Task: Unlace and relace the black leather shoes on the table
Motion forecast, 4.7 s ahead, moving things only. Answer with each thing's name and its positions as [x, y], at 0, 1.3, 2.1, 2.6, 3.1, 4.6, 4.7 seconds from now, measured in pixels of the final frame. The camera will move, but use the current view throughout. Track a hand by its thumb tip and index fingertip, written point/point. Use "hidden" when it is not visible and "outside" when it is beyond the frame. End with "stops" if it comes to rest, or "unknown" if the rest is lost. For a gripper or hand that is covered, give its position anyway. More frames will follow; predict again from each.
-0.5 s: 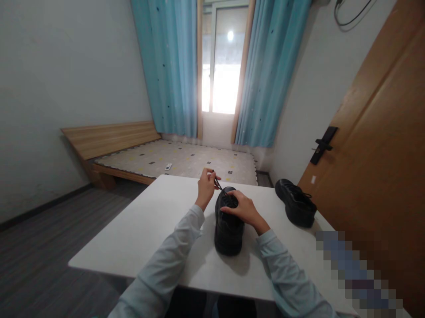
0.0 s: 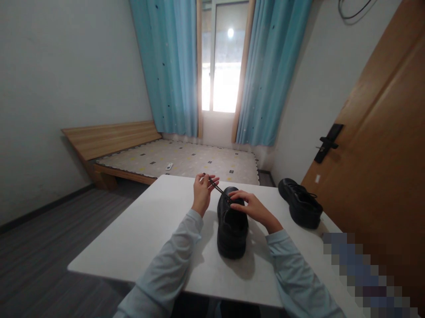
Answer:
black shoelace: [218, 187] [227, 185] [235, 190] [239, 187] [239, 188] [234, 196] [234, 196]
left hand: [209, 173]/[206, 176] [217, 177]/[214, 179] [231, 190]/[231, 194] [239, 200]/[235, 201] [237, 199]/[237, 196] [229, 188]/[228, 193] [227, 186]/[228, 192]
right hand: [231, 206]/[230, 201] [232, 194]/[230, 200] [237, 191]/[237, 193] [239, 191]/[240, 189] [238, 191]/[240, 189] [245, 188]/[244, 190] [247, 187]/[246, 189]

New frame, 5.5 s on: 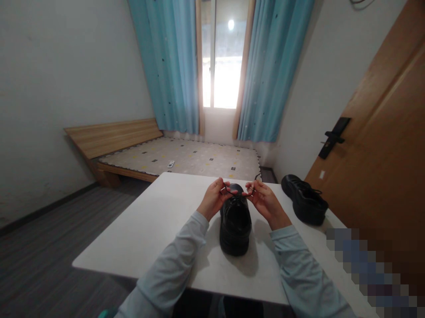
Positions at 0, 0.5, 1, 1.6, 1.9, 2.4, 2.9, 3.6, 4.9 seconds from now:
left hand: [224, 177]/[225, 184] [222, 177]/[222, 185] [225, 179]/[221, 186] [227, 182]/[221, 188] [236, 194]/[228, 197] [237, 203]/[231, 202] [237, 203]/[231, 203] [236, 201]/[230, 202] [227, 199]/[230, 203]
right hand: [253, 182]/[254, 188] [255, 184]/[255, 187] [254, 188]/[254, 191] [252, 193]/[255, 197] [251, 187]/[255, 187] [239, 203]/[246, 201] [244, 207]/[247, 208] [241, 204]/[236, 209] [242, 199]/[235, 197]

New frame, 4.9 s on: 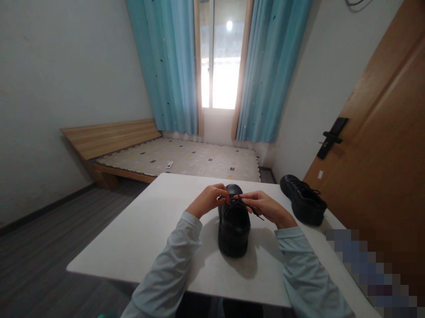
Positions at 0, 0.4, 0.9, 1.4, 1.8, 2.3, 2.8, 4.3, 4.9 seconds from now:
left hand: [226, 200]/[229, 204] [227, 199]/[229, 203] [230, 198]/[231, 200] [235, 197]/[236, 196] [235, 197]/[235, 196] [235, 197]/[235, 197] [239, 197]/[236, 197] [232, 198]/[231, 201] [232, 200]/[227, 205]
right hand: [241, 200]/[233, 198] [241, 200]/[233, 199] [240, 199]/[233, 200] [241, 200]/[235, 197] [243, 203]/[247, 206] [242, 197]/[234, 194] [237, 198]/[232, 194] [244, 200]/[246, 202] [244, 204]/[247, 205]

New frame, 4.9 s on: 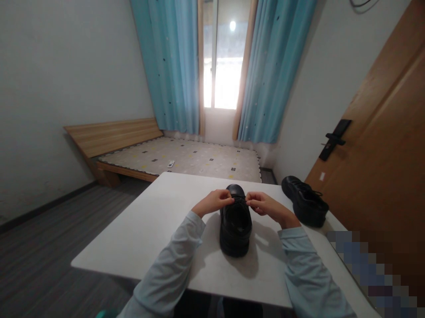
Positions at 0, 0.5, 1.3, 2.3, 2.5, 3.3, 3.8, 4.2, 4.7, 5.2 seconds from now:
black leather shoe: [235, 222] [235, 222] [235, 222] [235, 222] [235, 222] [235, 218] [236, 219] [245, 217] [276, 198] [279, 195]
black shoelace: [240, 200] [240, 198] [240, 202] [239, 201] [239, 202] [239, 202] [241, 201] [248, 196] [267, 181] [273, 183]
left hand: [234, 200]/[229, 204] [237, 199]/[226, 204] [234, 203]/[223, 207] [231, 197]/[224, 204] [228, 191]/[225, 198] [221, 196]/[223, 196] stops
right hand: [246, 204]/[249, 205] [243, 200]/[251, 207] [249, 207]/[258, 213] [248, 206]/[255, 212] [249, 195]/[250, 197] [233, 239]/[234, 235] [235, 236]/[236, 233] [252, 223]/[251, 221] [280, 195]/[279, 190] [282, 195]/[282, 193]

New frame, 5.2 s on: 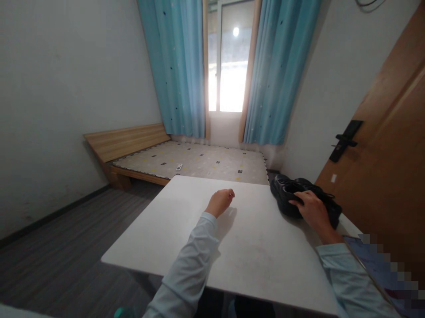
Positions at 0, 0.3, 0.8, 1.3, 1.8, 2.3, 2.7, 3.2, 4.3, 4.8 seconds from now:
black leather shoe: [288, 197] [288, 198] [287, 198] [286, 195] [286, 195] [286, 195] [286, 197] [280, 198] [249, 214] [247, 213]
black shoelace: [282, 185] [282, 187] [282, 187] [283, 186] [283, 186] [283, 186] [283, 185] [277, 186] [252, 201] [254, 201]
left hand: [230, 197]/[234, 198] [230, 198]/[234, 199] [229, 199]/[234, 201] [230, 200]/[234, 201] [230, 200]/[234, 201] [230, 200]/[234, 202] [230, 201]/[234, 202] [230, 201]/[234, 203] [233, 194]/[235, 194] [246, 198]/[250, 192]
right hand: [291, 197]/[292, 195] [292, 201]/[294, 197] [292, 201]/[294, 192] [287, 200]/[283, 198] [271, 209]/[266, 207] [287, 201]/[290, 193] [288, 199]/[291, 197] [279, 197]/[281, 194] [246, 227]/[245, 224] [244, 229]/[241, 224]

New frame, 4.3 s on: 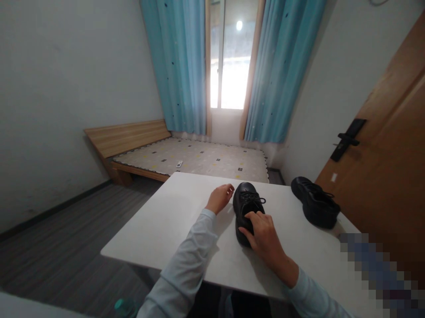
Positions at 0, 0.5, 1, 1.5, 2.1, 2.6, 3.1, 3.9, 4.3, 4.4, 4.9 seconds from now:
black shoelace: [252, 198] [253, 198] [250, 196] [245, 195] [247, 194] [240, 191] [233, 184] [229, 185] [235, 201] [235, 201] [250, 194]
left hand: [233, 191]/[235, 191] [245, 195]/[249, 190] [245, 195]/[247, 195] [245, 197]/[245, 196] [245, 192]/[243, 194] [234, 180]/[233, 185] [226, 176]/[225, 180] [216, 173]/[217, 177] [224, 176]/[224, 178] [233, 180]/[233, 180] [244, 192]/[243, 195]
right hand: [244, 224]/[243, 221] [242, 226]/[240, 221] [244, 217]/[244, 214] [247, 194]/[248, 196] [247, 198]/[248, 199] [248, 199]/[251, 200] [248, 199]/[253, 201] [250, 198]/[250, 199] [249, 202]/[248, 198] [250, 200]/[249, 198] [259, 190]/[258, 193]

